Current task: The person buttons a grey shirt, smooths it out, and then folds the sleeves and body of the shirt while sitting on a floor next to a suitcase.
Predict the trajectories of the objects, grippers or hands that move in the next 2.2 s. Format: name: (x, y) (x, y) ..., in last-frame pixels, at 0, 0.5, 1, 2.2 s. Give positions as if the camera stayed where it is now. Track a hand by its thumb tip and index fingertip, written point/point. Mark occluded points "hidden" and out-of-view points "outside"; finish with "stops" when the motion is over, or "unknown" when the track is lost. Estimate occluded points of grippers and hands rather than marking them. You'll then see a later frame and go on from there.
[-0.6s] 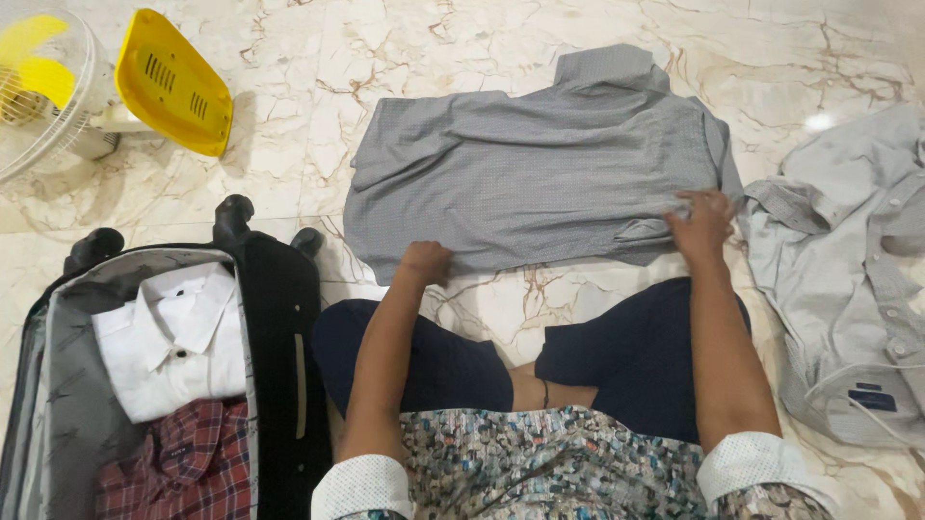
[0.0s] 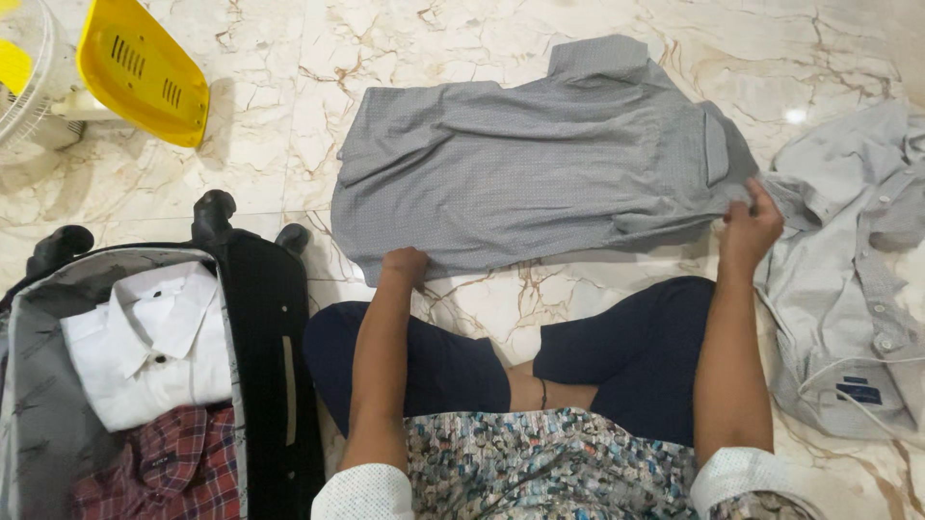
grey checked short-sleeved shirt: (538, 169) (534, 175) (532, 177) (525, 188)
left hand: (419, 291)/(420, 269) (416, 273)/(417, 268) (405, 272)/(406, 262) (397, 256)/(394, 250)
right hand: (737, 202)/(745, 183) (771, 221)/(762, 211) (710, 223)/(718, 207) (657, 209)/(661, 199)

